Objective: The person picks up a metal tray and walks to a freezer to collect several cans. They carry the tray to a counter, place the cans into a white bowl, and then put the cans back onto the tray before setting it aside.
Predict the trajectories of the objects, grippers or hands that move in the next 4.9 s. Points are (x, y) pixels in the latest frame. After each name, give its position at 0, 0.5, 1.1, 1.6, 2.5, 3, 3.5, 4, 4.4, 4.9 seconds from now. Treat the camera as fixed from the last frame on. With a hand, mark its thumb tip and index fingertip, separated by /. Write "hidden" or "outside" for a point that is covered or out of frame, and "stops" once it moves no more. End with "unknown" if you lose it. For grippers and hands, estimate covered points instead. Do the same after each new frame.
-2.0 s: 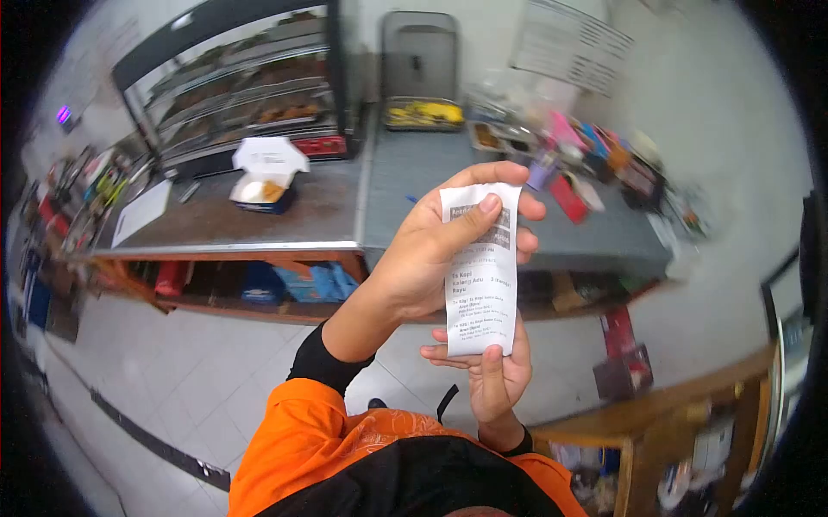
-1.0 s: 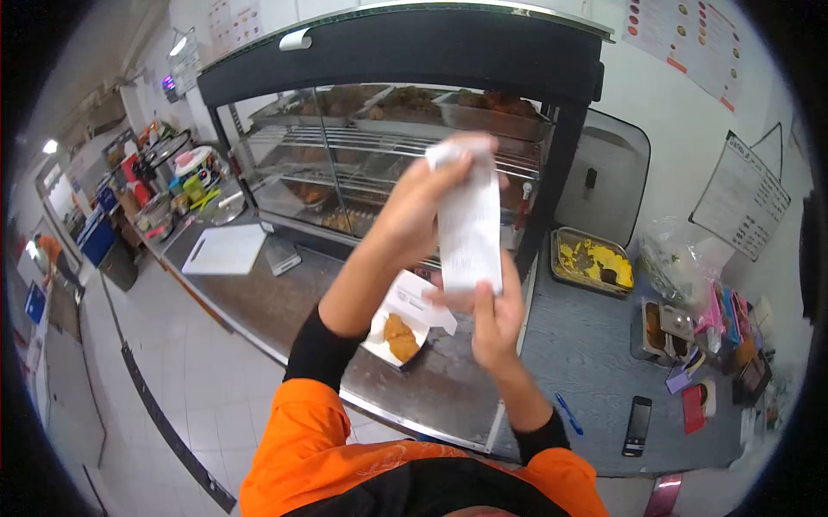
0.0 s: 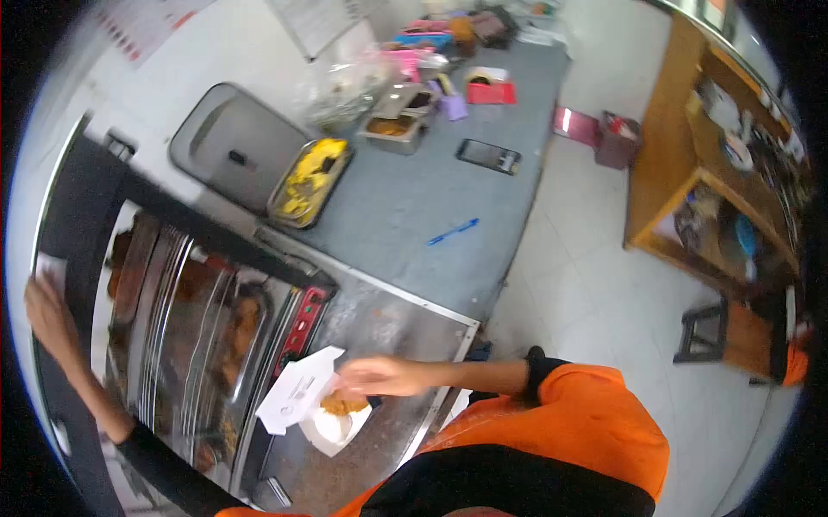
rectangular metal tray: hidden hidden hidden (499, 175) (562, 221) (574, 219) (595, 210) (669, 338) (718, 491) hidden
clear rectangular plastic container: hidden hidden (528, 162) (519, 153) (507, 169) (527, 160) hidden hidden hidden hidden
left hand: (46, 282)/(37, 271) (521, 264)/(514, 258) (551, 239)/(550, 236) (501, 193)/(493, 198) (562, 229)/(559, 233) (561, 228)/(555, 229) (570, 213)/(563, 207) (645, 339)/(641, 322) (711, 478)/(715, 473) unknown
right hand: (355, 391)/(334, 381) (593, 304)/(595, 290) (580, 232)/(582, 233) (521, 176)/(525, 173) (510, 188)/(512, 187) (546, 186)/(547, 184) (633, 361)/(633, 363) (632, 455)/(628, 453) (564, 516)/(562, 513) outside

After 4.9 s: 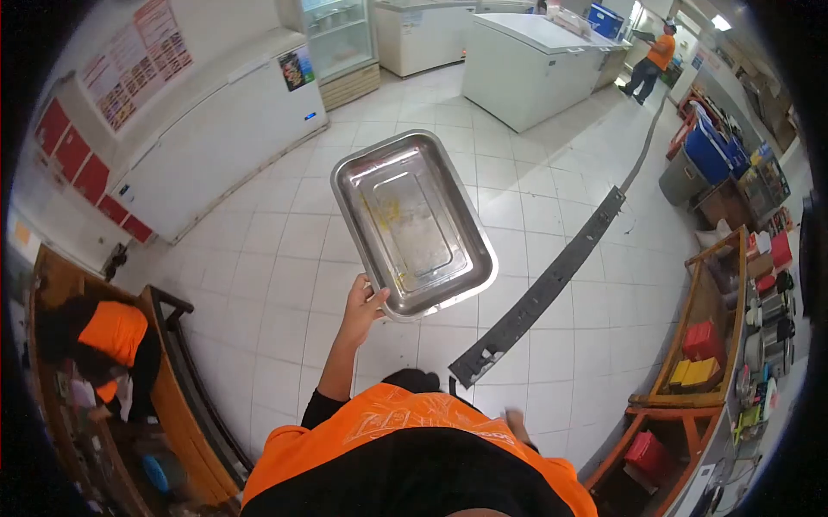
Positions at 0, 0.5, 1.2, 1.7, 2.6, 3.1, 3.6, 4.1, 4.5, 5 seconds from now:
rectangular metal tray: (414, 225) (426, 119) (436, 36) (431, 13) outside outside outside stops
left hand: (388, 289)/(381, 279) (421, 140)/(413, 140) (429, 43)/(425, 45) (424, 16)/(422, 17) outside/(438, 2) outside outside outside outside outside
right hand: (506, 405)/(502, 406) (511, 246)/(509, 248) (485, 83)/(485, 86) (469, 46)/(468, 52) outside/(477, 1) outside outside outside outside (430, 12)/(429, 12)

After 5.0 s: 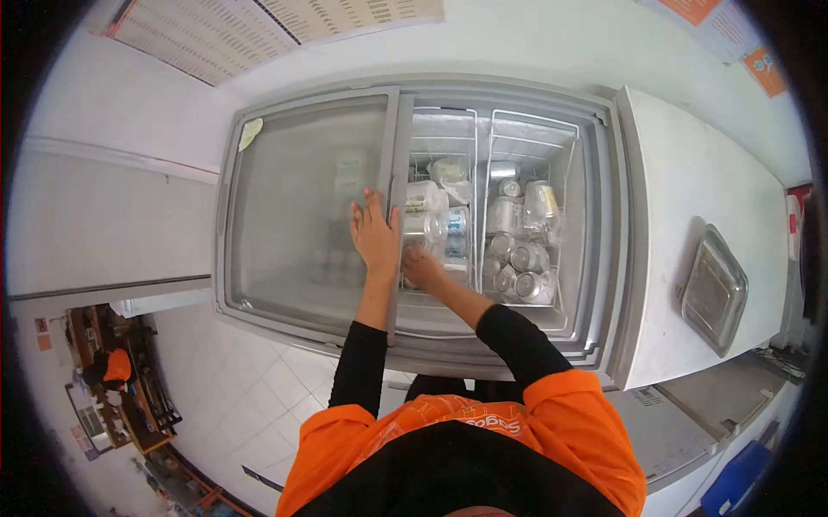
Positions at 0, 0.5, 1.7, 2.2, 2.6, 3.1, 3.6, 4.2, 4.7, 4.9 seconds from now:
plastic-wrapped pack of cans with pale labels: (423, 217) (443, 228) (748, 302) (724, 287) (717, 288) stops
plastic-wrapped bundle of silver cans: (520, 269) (520, 269) (520, 269) (520, 269) (519, 267) (517, 268) (509, 254) (526, 258) (547, 198) (540, 174)
right hand: (408, 267)/(407, 262) (443, 251)/(452, 241) (774, 305)/(764, 308) (698, 273)/(699, 282) (549, 290)/(547, 280) (532, 281)/(539, 277) (490, 266)/(509, 240) (537, 250)/(545, 245) (593, 202)/(575, 182) (575, 158)/(561, 150)

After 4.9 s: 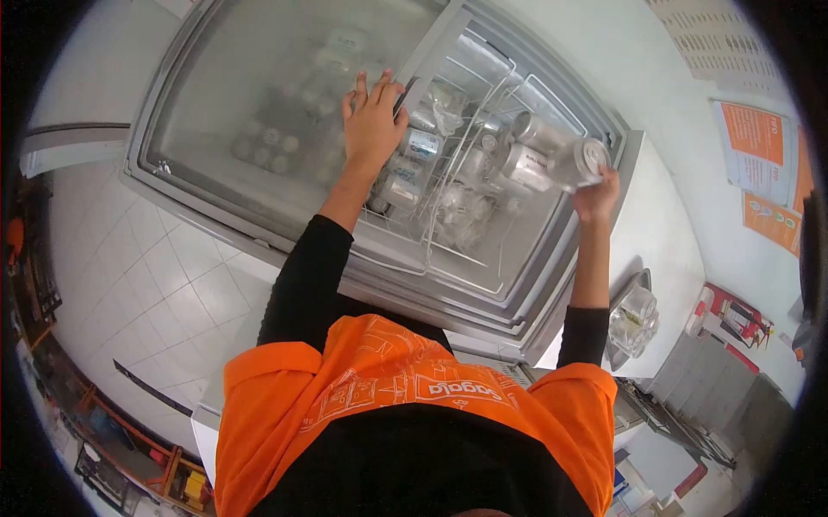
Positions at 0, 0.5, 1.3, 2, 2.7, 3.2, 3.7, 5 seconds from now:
plastic-wrapped bundle of silver cans: (554, 155) (523, 138) (530, 143) stops
plastic-wrapped yellow-label cans: (515, 175) (515, 175) (477, 202) (472, 209) (462, 231) (453, 223) (459, 221) (499, 153)
left hand: (400, 108)/(398, 91) (404, 108)/(402, 90) (410, 110)/(408, 92) (440, 125)/(445, 108) (485, 177)/(494, 166) (479, 180)/(477, 170) (493, 192)/(491, 180) (403, 119)/(405, 88)
right hand: (601, 167)/(588, 150) (534, 134)/(549, 131) (445, 225)/(444, 224) (439, 242)/(433, 239) (435, 278)/(430, 268) (426, 272)/(422, 267) (432, 262)/(430, 258) (488, 156)/(492, 148)

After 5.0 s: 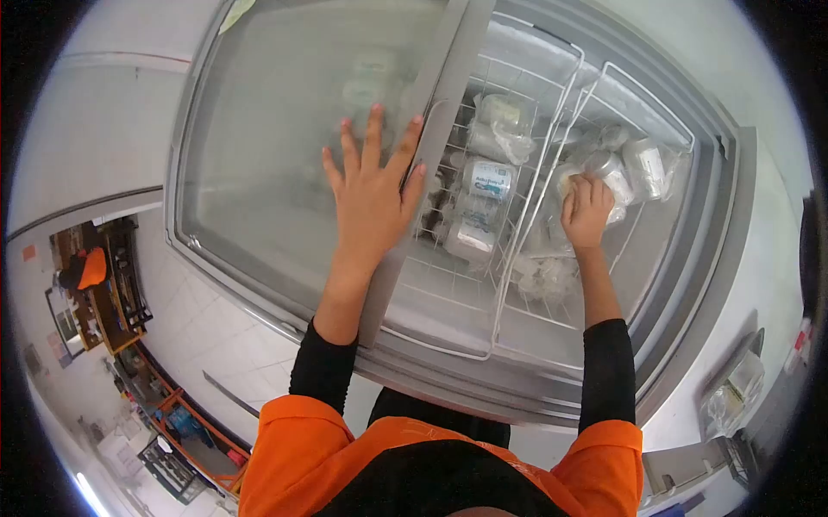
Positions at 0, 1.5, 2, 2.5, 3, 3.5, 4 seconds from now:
sliding glass freezer lid: (317, 142) (568, 231) (296, 182) hidden hidden hidden hidden
sliding glass freezer lid with yellow sticker: (300, 140) (317, 163) (306, 175) (302, 66) (302, 66) hidden hidden
left hand: (423, 169)/(415, 122) (187, 109)/(184, 111) (294, 217)/(297, 176) (213, 239)/(202, 220) (182, 215)/(176, 216) (178, 221)/(176, 222) (178, 234)/(172, 233)
right hand: (571, 190)/(575, 178) (688, 259)/(724, 248) (355, 54)/(388, 18) (326, 141)/(331, 129) (346, 147)/(360, 122) (403, 193)/(409, 181) (416, 176)/(428, 171)

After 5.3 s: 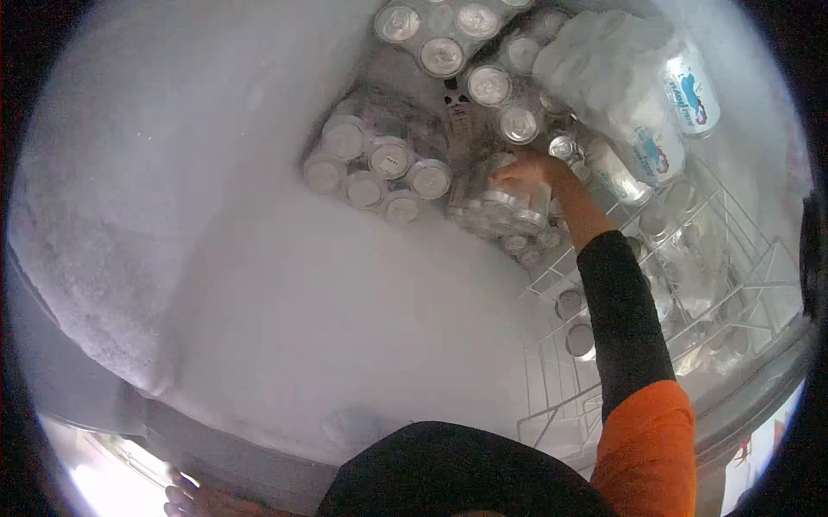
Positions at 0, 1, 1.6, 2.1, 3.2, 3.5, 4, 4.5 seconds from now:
shrink-wrapped six-pack of cans: (446, 19) (446, 19) (446, 19) (449, 7) (453, 4) outside (435, 2) (434, 10)
left hand: (198, 500)/(172, 474) (200, 498)/(178, 473) (197, 508)/(178, 482) (206, 502)/(188, 477) (194, 481)/(175, 458) (191, 476)/(172, 451) (192, 489)/(176, 466) (193, 490)/(177, 466)
right hand: (492, 175)/(501, 147) (481, 154)/(475, 138) (437, 98)/(432, 103) (438, 47)/(419, 49) (474, 47)/(454, 50) (475, 51)/(437, 60) (496, 7)/(454, 27) (488, 15)/(449, 30)

